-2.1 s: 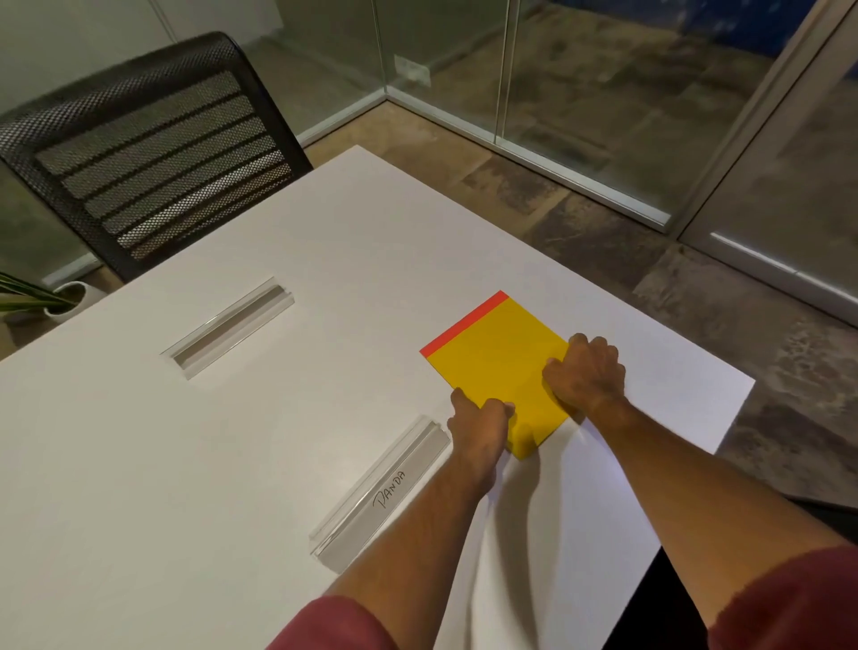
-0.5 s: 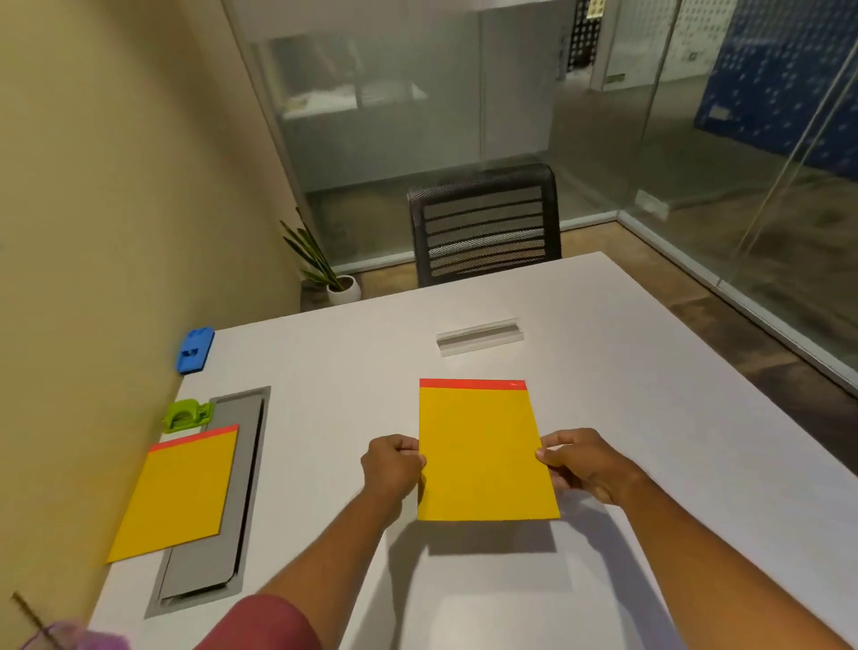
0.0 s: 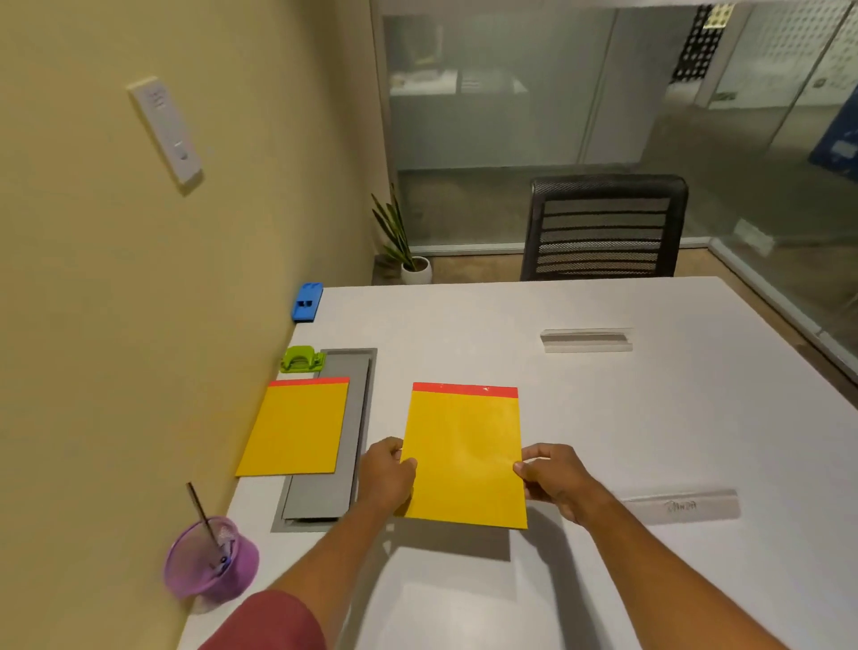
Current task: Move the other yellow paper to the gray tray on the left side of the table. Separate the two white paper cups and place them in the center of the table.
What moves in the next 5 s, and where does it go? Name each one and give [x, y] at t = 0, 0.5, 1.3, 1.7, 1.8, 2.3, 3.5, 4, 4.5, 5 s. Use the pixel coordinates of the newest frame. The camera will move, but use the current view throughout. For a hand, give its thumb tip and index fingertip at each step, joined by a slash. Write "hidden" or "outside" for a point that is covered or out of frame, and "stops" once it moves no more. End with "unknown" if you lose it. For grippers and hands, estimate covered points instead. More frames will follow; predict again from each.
yellow notepad with red strip: [464, 453] [369, 452] [308, 427] [301, 424] [300, 424] [298, 423] [292, 431] stops
left hand: [412, 463]/[409, 449] [337, 465]/[312, 423] [310, 432]/[282, 388] [303, 431]/[276, 389] [302, 431]/[274, 389] [302, 431]/[273, 387] [307, 495]/[260, 431] [282, 649]/[210, 581] outside outside
right hand: [517, 469]/[515, 467] [415, 464]/[410, 462] [343, 434]/[344, 433] [332, 428]/[336, 423] [332, 428]/[334, 424] [323, 422]/[345, 412] [323, 485]/[353, 423] [295, 624]/[319, 527] outside/[225, 625] outside

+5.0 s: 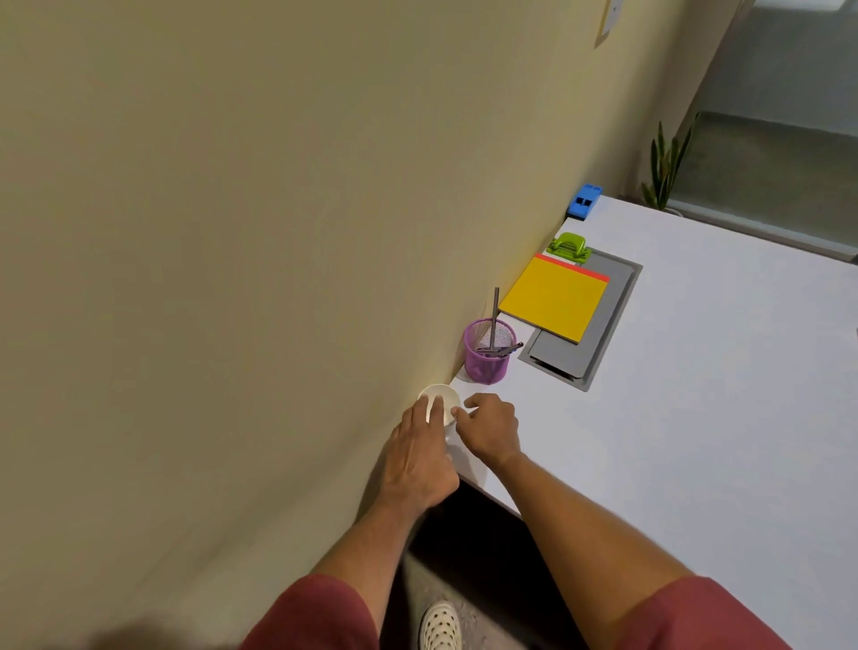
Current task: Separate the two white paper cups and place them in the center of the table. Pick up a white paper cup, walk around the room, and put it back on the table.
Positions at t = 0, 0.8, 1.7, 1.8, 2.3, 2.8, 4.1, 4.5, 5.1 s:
white paper cup: [440, 402] [515, 400] [713, 419] [734, 408] [844, 395] outside outside outside outside
white paper cup: hidden [509, 418] [696, 437] [707, 426] [767, 387] outside outside outside outside
left hand: [448, 454]/[436, 394] [512, 442]/[476, 376] [705, 471]/[677, 422] [711, 462]/[684, 415] [765, 426]/[748, 381] [843, 471]/[836, 430] outside outside outside
right hand: [455, 407]/[467, 404] [543, 402]/[535, 406] [753, 430]/[765, 435] [772, 422]/[782, 427] outside outside outside outside outside

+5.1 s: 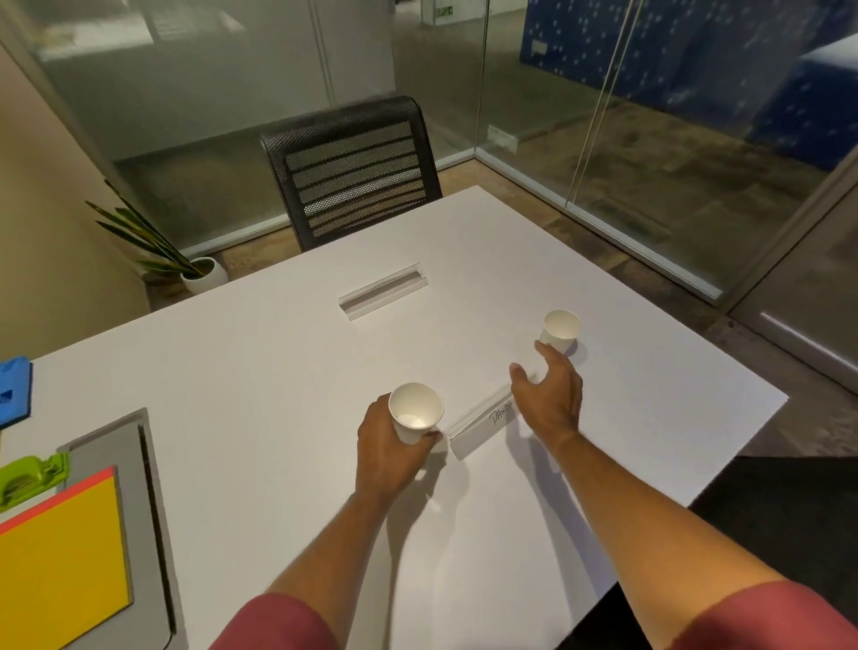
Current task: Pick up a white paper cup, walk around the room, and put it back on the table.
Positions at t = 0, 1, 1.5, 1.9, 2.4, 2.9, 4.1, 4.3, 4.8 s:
white paper cup: [414, 413] [550, 501] outside hidden outside outside outside outside [796, 21]
left hand: [439, 436]/[405, 405] [617, 570]/[557, 477] outside outside outside outside outside outside [779, 40]/outside
right hand: [510, 370]/[531, 348] [528, 537]/[581, 471] outside unknown

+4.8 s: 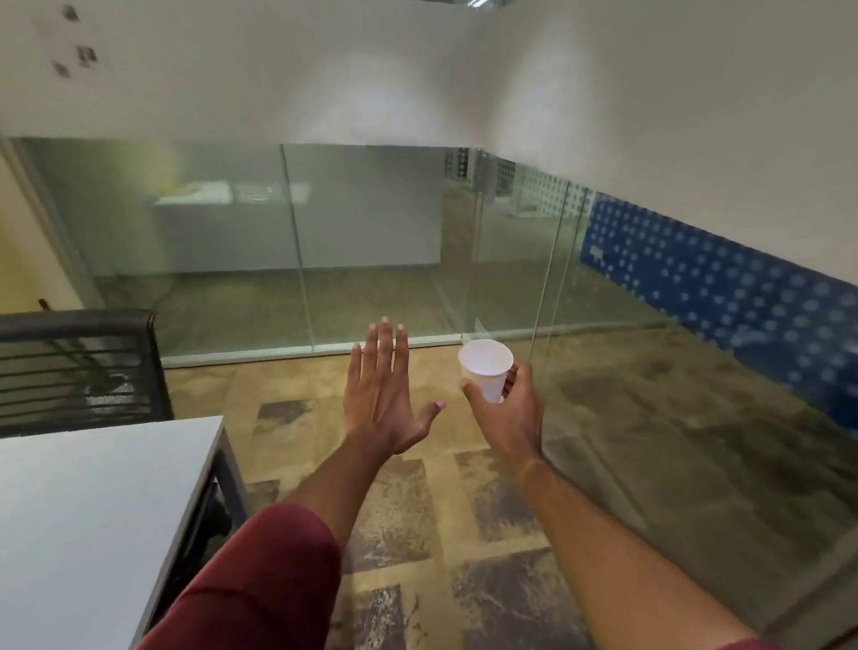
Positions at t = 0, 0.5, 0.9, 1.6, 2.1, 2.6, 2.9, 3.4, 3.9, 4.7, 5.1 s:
white paper cup: [485, 369] [397, 287] [341, 255] [258, 224] [168, 212] [69, 221] [0, 224] outside outside outside outside
left hand: [441, 391]/[391, 323] [370, 307]/[328, 267] [321, 274]/[282, 239] [246, 237]/[206, 216] [161, 227]/[114, 209] [65, 238]/[9, 221] [8, 240]/outside outside outside outside outside
right hand: [459, 378]/[495, 360] [384, 297]/[407, 286] [330, 261]/[349, 253] [250, 228]/[259, 220] [163, 218]/[171, 211] [62, 225]/[67, 219] [2, 229]/[0, 222] outside outside outside outside

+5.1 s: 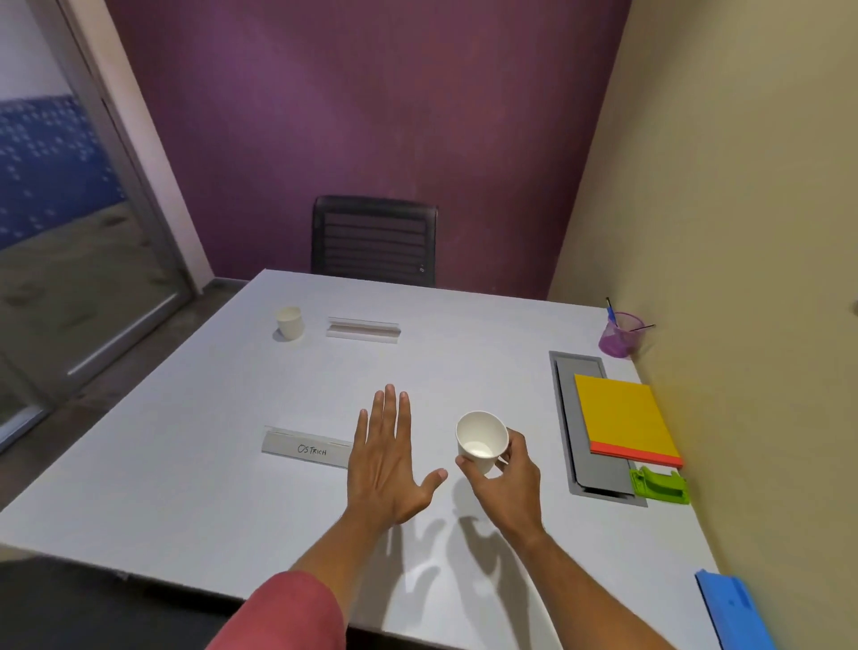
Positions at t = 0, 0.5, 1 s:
white paper cup: [481, 442] [430, 433] [415, 443]
left hand: [445, 466]/[400, 393] [394, 462]/[350, 406] [388, 464]/[342, 420]
right hand: [458, 462]/[490, 436] [412, 449]/[435, 424] [402, 458]/[422, 435]

